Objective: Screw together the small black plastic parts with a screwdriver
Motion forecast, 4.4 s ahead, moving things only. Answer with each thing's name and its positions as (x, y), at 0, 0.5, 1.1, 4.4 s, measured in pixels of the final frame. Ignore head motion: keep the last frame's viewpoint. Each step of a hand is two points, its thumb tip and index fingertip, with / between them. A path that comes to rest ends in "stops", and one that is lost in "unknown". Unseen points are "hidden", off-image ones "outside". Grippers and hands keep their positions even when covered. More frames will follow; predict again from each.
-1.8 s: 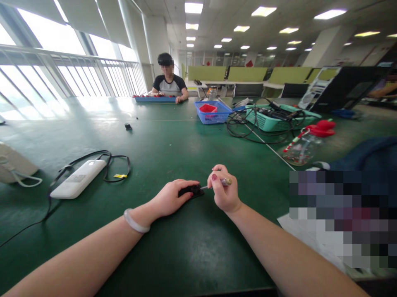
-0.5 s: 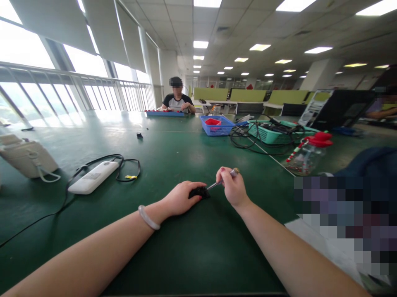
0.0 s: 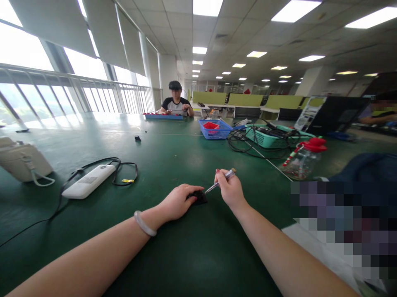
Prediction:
silver precision screwdriver: (220, 181) (216, 182) (214, 179) (263, 142)
right hand: (216, 170)/(217, 184) (210, 175)/(209, 181) (210, 174)/(217, 173) (283, 115)/(260, 121)

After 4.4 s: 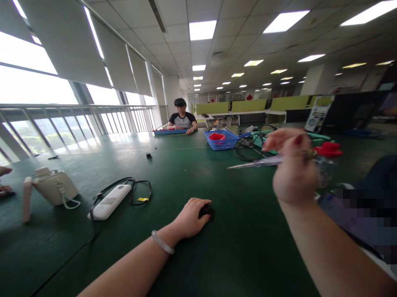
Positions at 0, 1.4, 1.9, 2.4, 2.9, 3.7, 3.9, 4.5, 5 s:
silver precision screwdriver: (268, 162) (225, 194) (223, 194) (224, 194) (224, 193) (220, 192) stops
right hand: (282, 138)/(263, 141) (224, 187)/(224, 191) (224, 189)/(223, 192) (225, 188)/(225, 194) (225, 187)/(224, 191) (219, 190)/(222, 174) (217, 194)/(215, 179) stops

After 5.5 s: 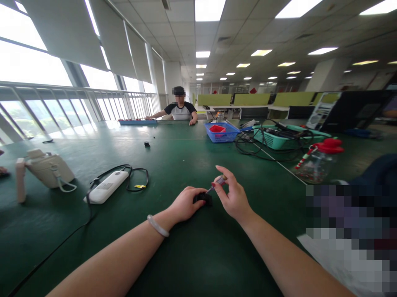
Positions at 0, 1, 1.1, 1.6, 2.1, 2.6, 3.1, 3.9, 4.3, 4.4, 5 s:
right hand: (214, 183)/(215, 167) (219, 179)/(222, 162) (219, 178)/(224, 161) (224, 175)/(230, 161) (223, 177)/(228, 161) (223, 177)/(227, 161) (224, 176)/(224, 162) (226, 172)/(230, 163) (225, 174)/(228, 165) (225, 174)/(229, 165) (229, 176)/(231, 169)

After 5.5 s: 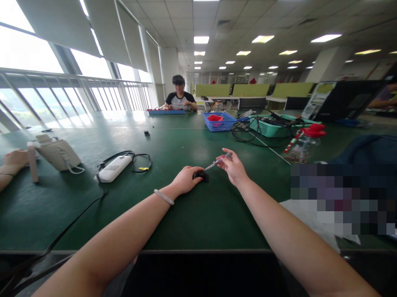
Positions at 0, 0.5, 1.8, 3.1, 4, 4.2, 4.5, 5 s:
silver precision screwdriver: (217, 162) (219, 161) (219, 162) (213, 166) (202, 180) (200, 184) (208, 175) (211, 164)
right hand: (221, 155)/(222, 150) (223, 154)/(226, 150) (223, 154)/(224, 150) (209, 164)/(212, 166) (195, 182)/(198, 182) (193, 185)/(196, 185) (200, 174)/(201, 174) (208, 164)/(208, 162)

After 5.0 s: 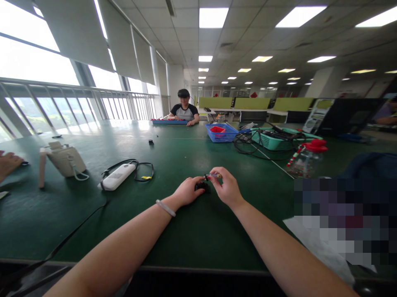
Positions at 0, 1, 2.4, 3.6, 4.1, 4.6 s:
silver precision screwdriver: (213, 176) (223, 174) (216, 176) (198, 190) (216, 175) (220, 170)
left hand: (203, 191)/(205, 179) (202, 192)/(205, 181) (203, 193)/(204, 182) (201, 193)/(201, 193) (205, 196)/(207, 185) (200, 181)/(203, 169)
right hand: (211, 176)/(210, 174) (229, 164)/(228, 166) (214, 172)/(215, 168) (197, 193)/(190, 190) (213, 172)/(213, 166) (225, 164)/(228, 164)

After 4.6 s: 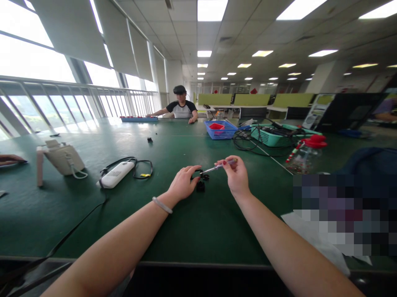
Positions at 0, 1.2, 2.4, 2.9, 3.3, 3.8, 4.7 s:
silver precision screwdriver: (219, 167) (226, 171) (219, 176) stops
small black plastic assembly: (200, 181) (203, 189) hidden (115, 206) (116, 205) (119, 207) (118, 211)
left hand: (199, 178)/(201, 166) (205, 192)/(210, 187) unknown
right hand: (224, 161)/(227, 160) (227, 162)/(231, 164) (218, 166)/(220, 168) stops

